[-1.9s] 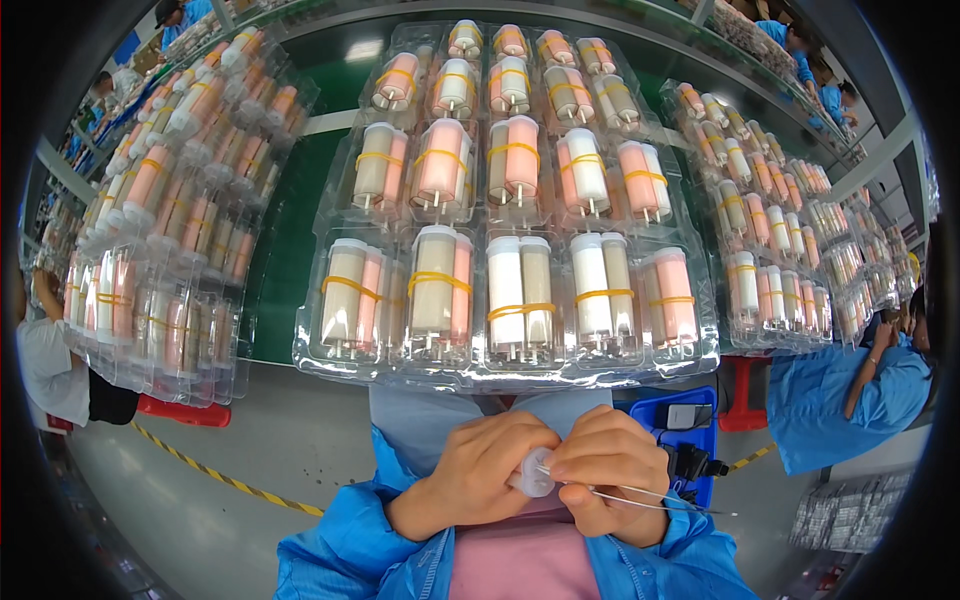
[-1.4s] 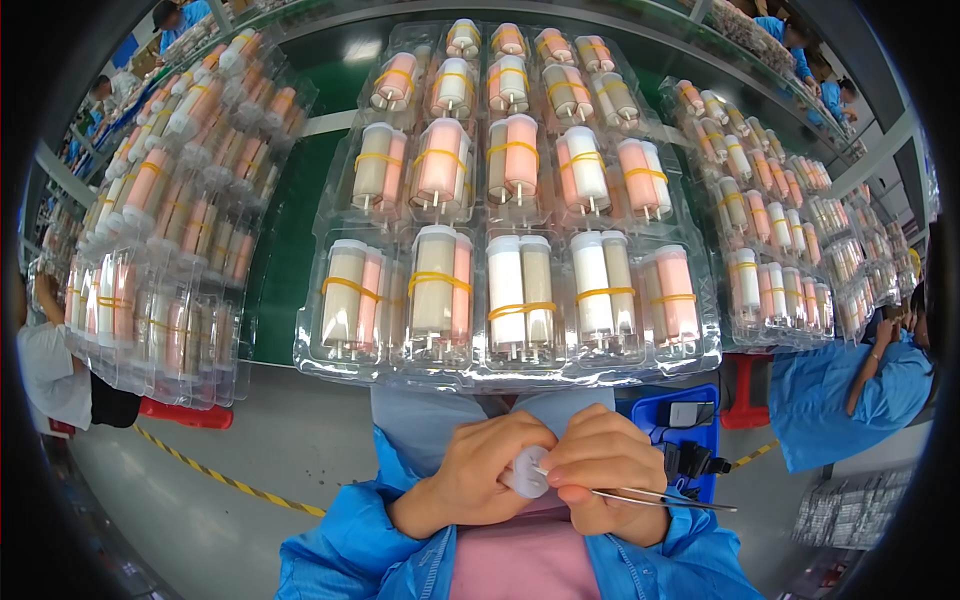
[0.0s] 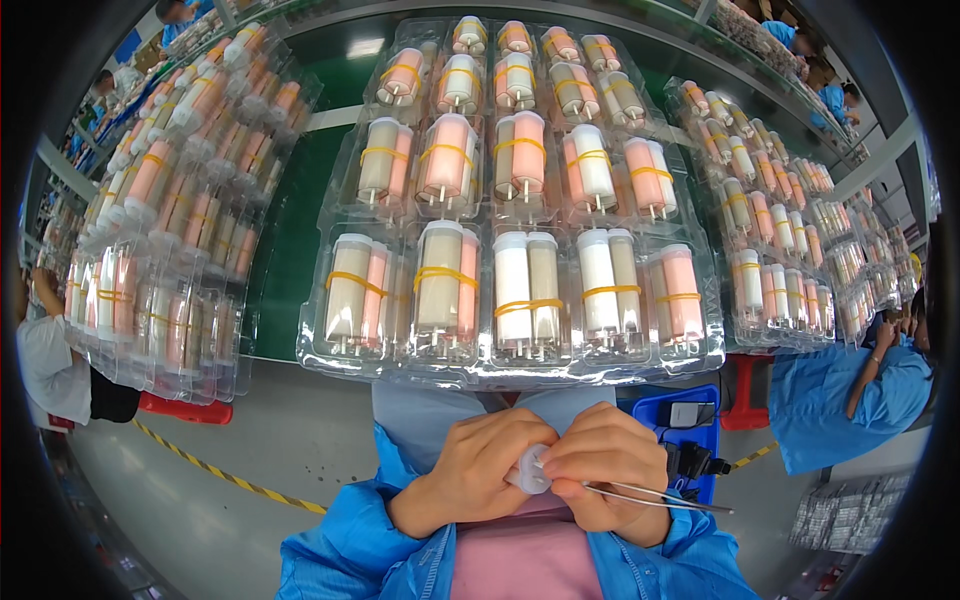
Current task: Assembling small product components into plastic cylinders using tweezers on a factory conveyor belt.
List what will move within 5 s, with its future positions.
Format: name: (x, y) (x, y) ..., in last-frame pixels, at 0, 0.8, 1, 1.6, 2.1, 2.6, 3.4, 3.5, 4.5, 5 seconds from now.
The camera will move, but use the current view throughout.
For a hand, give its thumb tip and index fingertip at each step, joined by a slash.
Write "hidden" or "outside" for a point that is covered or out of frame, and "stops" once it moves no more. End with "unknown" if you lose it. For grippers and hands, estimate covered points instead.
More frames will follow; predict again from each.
metal tweezers: (645, 495) (655, 479) (654, 482) (648, 487) (647, 487) (641, 495) (640, 497) (640, 492) (635, 464) (634, 464)
left hand: (555, 463)/(547, 437) (563, 475)/(556, 442) (567, 477)/(553, 442) (554, 461)/(553, 435) (554, 461)/(553, 435) (550, 458)/(550, 429) (549, 460)/(551, 433) (548, 460)/(551, 433) (545, 441)/(538, 423) (542, 441)/(538, 425)
right hand: (537, 483)/(551, 465) (553, 477)/(561, 456) (550, 478)/(559, 458) (548, 477)/(556, 457) (549, 479)/(556, 457) (539, 475)/(550, 459) (542, 480)/(551, 461) (544, 479)/(551, 459) (551, 463)/(552, 438) (553, 462)/(557, 444)

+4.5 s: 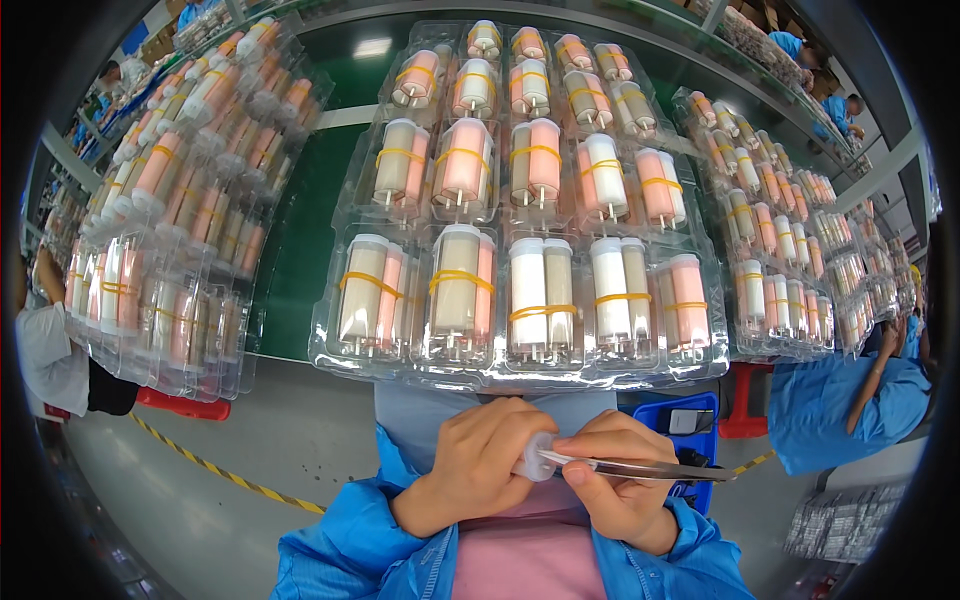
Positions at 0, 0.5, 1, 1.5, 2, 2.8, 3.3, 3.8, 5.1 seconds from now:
left hand: (551, 444)/(545, 427) (548, 445)/(544, 428) (529, 447)/(540, 423) (556, 459)/(553, 437) (566, 476)/(557, 445) (552, 462)/(553, 435) (547, 462)/(553, 436) (533, 453)/(543, 428) (550, 462)/(554, 436)
right hand: (559, 466)/(560, 441) (560, 466)/(565, 447) (552, 464)/(560, 446) (554, 477)/(564, 456) (554, 480)/(565, 455) (555, 484)/(568, 457) (549, 484)/(560, 459) (546, 476)/(555, 461) unknown

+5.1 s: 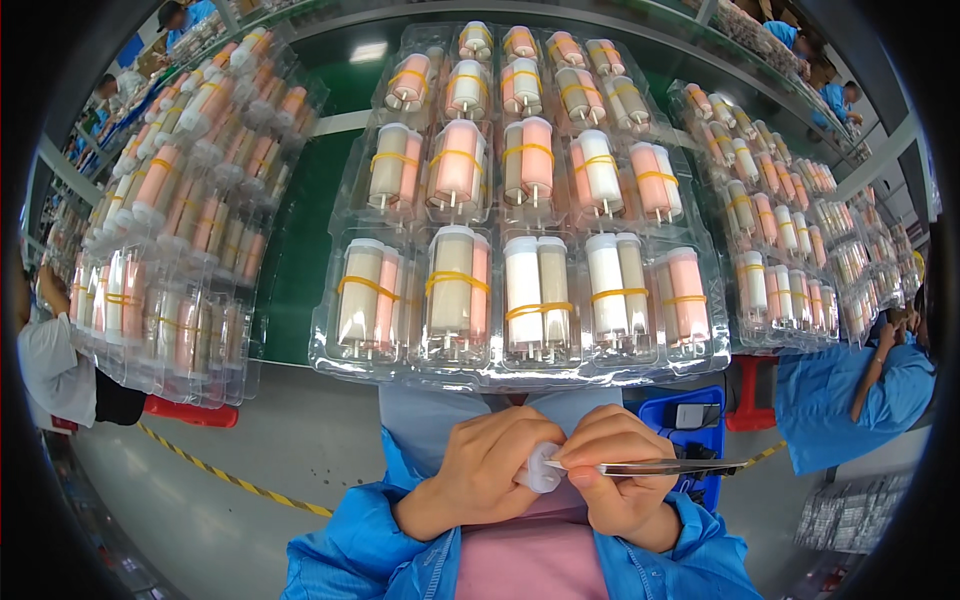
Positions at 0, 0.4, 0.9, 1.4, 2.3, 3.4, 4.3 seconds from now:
left hand: (554, 460)/(556, 434) (557, 453)/(557, 431) (555, 457)/(554, 432) (552, 453)/(553, 429) (557, 460)/(555, 436) (576, 484)/(563, 442) (558, 474)/(559, 437)

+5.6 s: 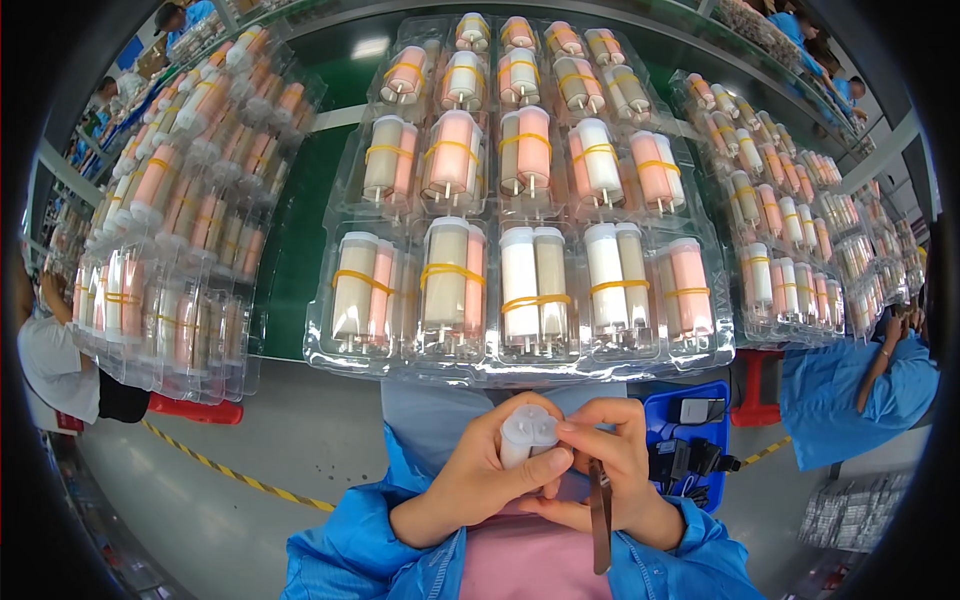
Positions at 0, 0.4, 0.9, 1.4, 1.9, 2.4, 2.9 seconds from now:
banded bundle of capped plastic cylinders: (526, 439) (539, 440) (548, 439) (552, 445) (553, 450) (518, 476) (424, 26)
metal tweezers: (600, 510) (612, 500) (603, 494) (603, 491) (600, 494) (638, 490) hidden
left hand: (565, 454)/(564, 430) (552, 466)/(575, 413) (571, 471)/(552, 395) (582, 479)/(552, 394) (586, 486)/(549, 401) (547, 505)/(521, 407) (444, 35)/(410, 17)
right hand: (521, 502)/(555, 428) (530, 492)/(574, 419) (541, 475)/(577, 408) (546, 477)/(579, 406) (547, 484)/(579, 408) (591, 505)/(593, 425) (686, 444)/(648, 437)

